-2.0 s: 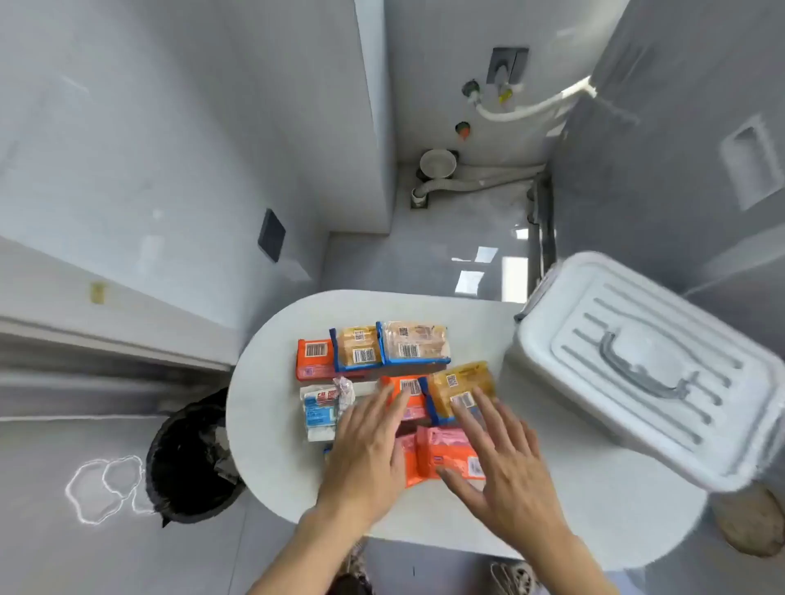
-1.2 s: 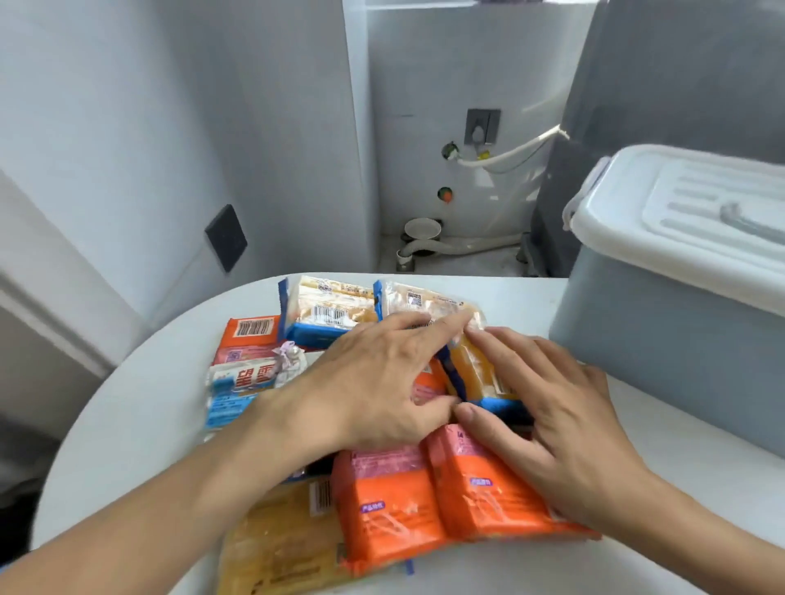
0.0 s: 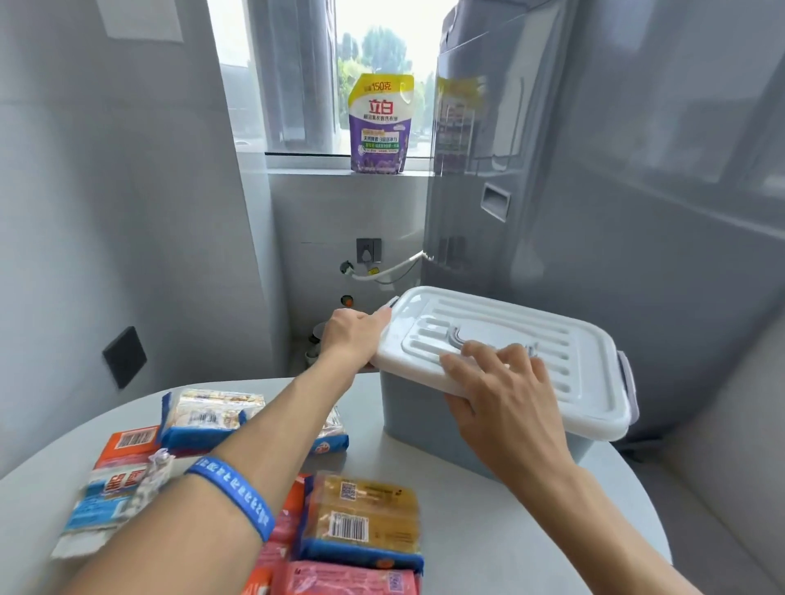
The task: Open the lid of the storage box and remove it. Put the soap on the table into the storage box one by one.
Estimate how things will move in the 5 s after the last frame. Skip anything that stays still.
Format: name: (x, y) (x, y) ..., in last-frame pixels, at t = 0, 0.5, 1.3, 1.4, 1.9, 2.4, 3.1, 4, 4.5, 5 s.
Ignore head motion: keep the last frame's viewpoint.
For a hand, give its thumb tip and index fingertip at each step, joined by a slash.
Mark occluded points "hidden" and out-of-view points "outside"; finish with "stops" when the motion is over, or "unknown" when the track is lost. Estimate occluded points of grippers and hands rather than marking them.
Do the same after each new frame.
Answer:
blue plastic storage box: (472, 411) (472, 411) (472, 411) (472, 411) (472, 411) (472, 411) (408, 312) (497, 354) (519, 390) (527, 394)
white box lid with handle: (500, 356) (500, 356) (500, 356) (500, 356) (500, 356) (487, 354) (609, 351) (503, 476) stops
left hand: (388, 308)/(383, 336) (344, 327)/(353, 337) (499, 420)/(478, 343) (501, 416)/(477, 341) (495, 418)/(477, 341) (478, 410)/(454, 313) (383, 353)/(395, 349) (480, 376)/(480, 363) (495, 406)/(501, 380) (400, 495)/(405, 464)
right hand: (459, 391)/(453, 365) (446, 399)/(447, 371) (628, 363)/(638, 409) (629, 384)/(628, 413) (463, 392)/(473, 359) (459, 407)/(484, 353) (590, 387)/(621, 352) (717, 366)/(679, 372) (641, 386)/(643, 353) (437, 477)/(439, 473)

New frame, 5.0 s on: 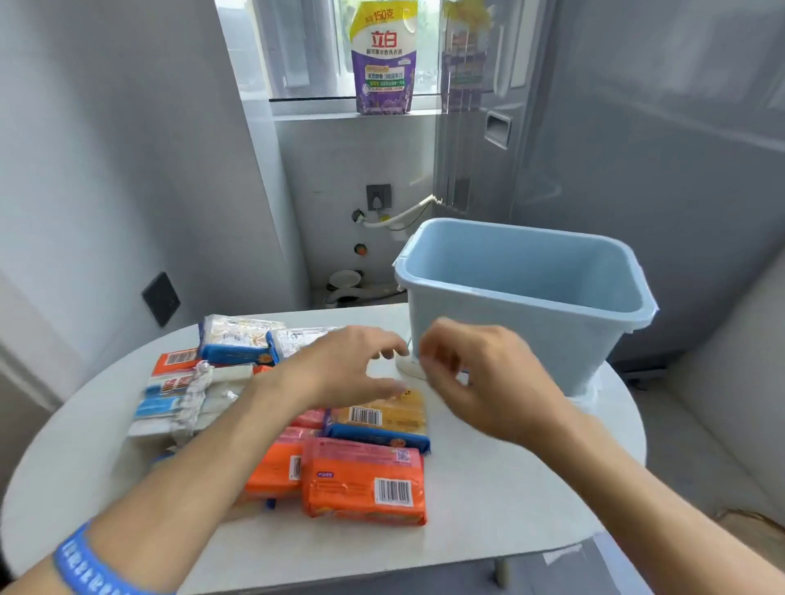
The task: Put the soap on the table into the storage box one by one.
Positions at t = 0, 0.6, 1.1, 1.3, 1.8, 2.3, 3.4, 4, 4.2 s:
yellow soap in blue-edged wrapper: (380, 417) (380, 394) (357, 273) (417, 219) (466, 279) (460, 293) (461, 315) (464, 310) (460, 309)
orange wrapped soap bar: (364, 481) (394, 475) (509, 283) (603, 208) (587, 228) (539, 303) hidden (515, 313) hidden
left hand: (401, 386)/(406, 365) (386, 414)/(380, 378) (362, 266)/(394, 259) (435, 204)/(452, 200) (474, 295)/(452, 278) (455, 298)/(457, 287) (451, 321)/(459, 321) (452, 323)/(451, 327) (451, 314)/(446, 317)
right hand: (426, 359)/(429, 359) (410, 498)/(420, 460) (576, 217)/(473, 261) (650, 149)/(544, 180) (589, 212)/(543, 216) (544, 307)/(543, 292) (567, 316)/(564, 314) (527, 340)/(506, 343) (533, 333)/(522, 341)

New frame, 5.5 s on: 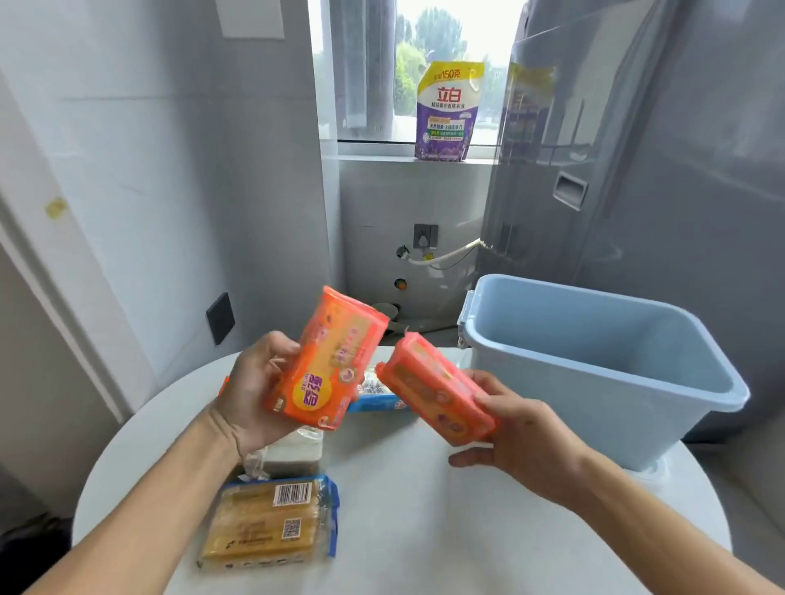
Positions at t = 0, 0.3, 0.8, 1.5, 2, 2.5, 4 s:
orange wrapped soap bar: (331, 358) (402, 331) (532, 324) (523, 345) (501, 340) stops
orange wrapped soap bar: (438, 388) (508, 321) (600, 357) (545, 369) hidden hidden hidden
pale yellow soap in blue-edged wrapper: (308, 370) (308, 370) (308, 370) (308, 370) (308, 370) (297, 370) (568, 356)
whitish soap in blue-edged wrapper: (378, 390) (378, 390) (378, 390) (378, 390) (378, 390) (361, 387) (610, 371)
left hand: (308, 345)/(367, 356) (414, 317)/(433, 319) (546, 335)/(521, 323) (501, 339)/(502, 344) (341, 359)/(345, 340) (318, 387)/(325, 359) (552, 360)/(541, 348)
right hand: (473, 398)/(444, 381) (527, 322)/(465, 331) (585, 348)/(604, 349) (572, 390)/(576, 389) (456, 304)/(445, 308) (375, 409)/(371, 371) (617, 354)/(609, 329)

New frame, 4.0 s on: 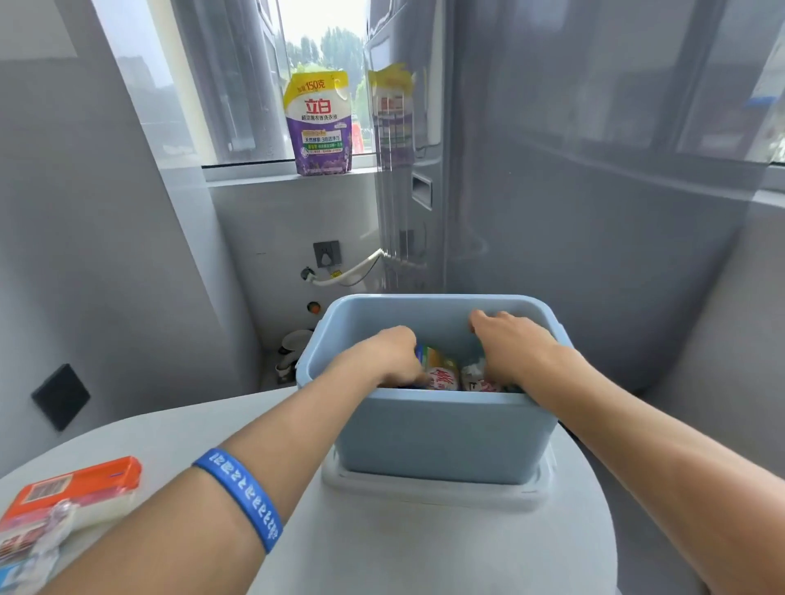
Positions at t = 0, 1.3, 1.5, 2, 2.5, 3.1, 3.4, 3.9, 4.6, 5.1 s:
orange wrapped soap bar: (76, 487) (90, 484) (95, 482) (49, 378) (338, 308) (383, 366) (375, 380) (316, 379) stops
yellow soap in blue-edged wrapper: hidden outside outside (188, 440) (460, 296) (488, 368) (472, 377) (464, 372) stops
white soap multipack in clear wrap: (37, 546) (37, 546) (37, 546) (37, 546) (37, 546) (37, 546) (37, 546) (37, 546) (55, 589) (168, 549)
left hand: (420, 379)/(413, 366) (73, 492)/(95, 476) (75, 507)/(101, 466) (29, 342)/(116, 366) (352, 283)/(358, 292) (364, 354)/(402, 343) (365, 364)/(401, 359) (91, 433)/(125, 413) (123, 548)/(143, 526) (242, 556)/(242, 480)
right hand: (486, 358)/(478, 332) outside outside (224, 418)/(175, 439) (449, 265)/(458, 280) (484, 349)/(451, 338) (482, 367)/(458, 379) outside/(70, 544) (128, 536)/(157, 536) (241, 514)/(257, 451)

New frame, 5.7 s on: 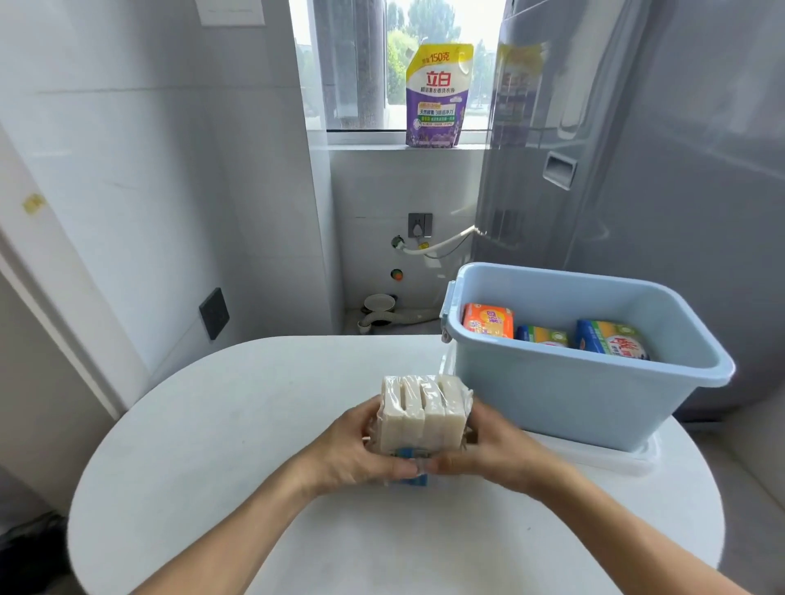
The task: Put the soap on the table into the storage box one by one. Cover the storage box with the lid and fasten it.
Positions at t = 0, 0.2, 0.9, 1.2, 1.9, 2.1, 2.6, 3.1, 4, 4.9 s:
blue plastic storage box: (579, 356) (579, 356) (579, 356) (579, 356) (563, 357) (535, 330) (409, 357) (412, 354) (406, 352) (401, 370)
white box lid with handle: (558, 444) (558, 444) (558, 444) (558, 444) (558, 444) (558, 444) (558, 444) (558, 444) (632, 402) (419, 307)
white soap multipack in clear wrap: (420, 426) (421, 420) (558, 313) (552, 321) (397, 321) (397, 321) (397, 321) (397, 321) (397, 321) hidden
left hand: (416, 477)/(416, 408) (412, 467)/(417, 408) (568, 313)/(550, 321) (541, 323)/(523, 326) (467, 379)/(487, 353) (432, 357)/(450, 332) (338, 380)/(349, 359) (453, 368)/(445, 354) (440, 363)/(433, 355) (276, 314)/(283, 305)
right hand: (425, 463)/(418, 398) (432, 463)/(428, 414) (577, 314)/(599, 335) (568, 328)/(587, 344) (653, 394)/(659, 385) (624, 375)/(636, 366) (489, 372)/(484, 354) (528, 442)/(529, 409) (583, 451)/(601, 402) (414, 367)/(416, 318)

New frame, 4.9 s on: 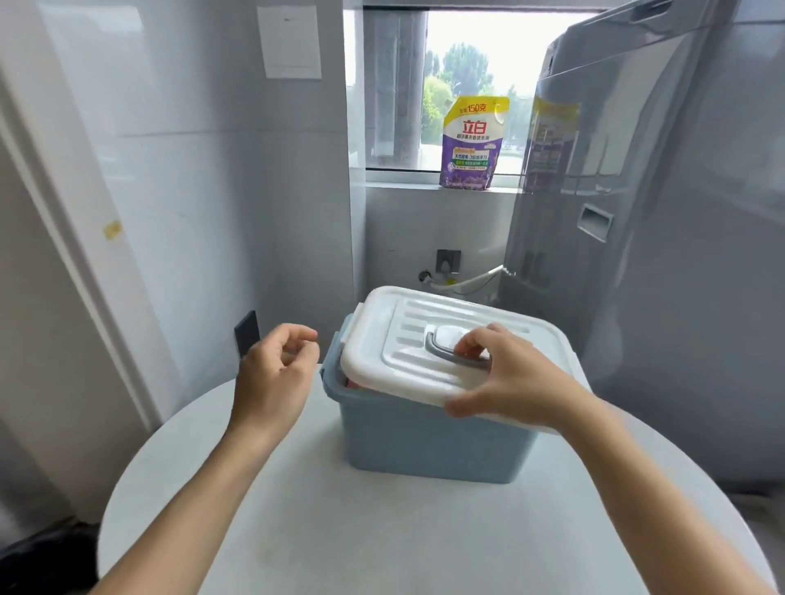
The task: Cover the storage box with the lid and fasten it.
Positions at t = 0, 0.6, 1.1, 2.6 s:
white box lid with handle: (460, 353) (438, 359) (447, 360) (442, 343)
left hand: (316, 345)/(323, 337) (336, 353)/(338, 353) (339, 359)/(343, 368) (369, 349)/(342, 322)
right hand: (448, 411)/(451, 360) (488, 369)/(474, 353) (538, 367)/(546, 391) (524, 356)/(545, 328)

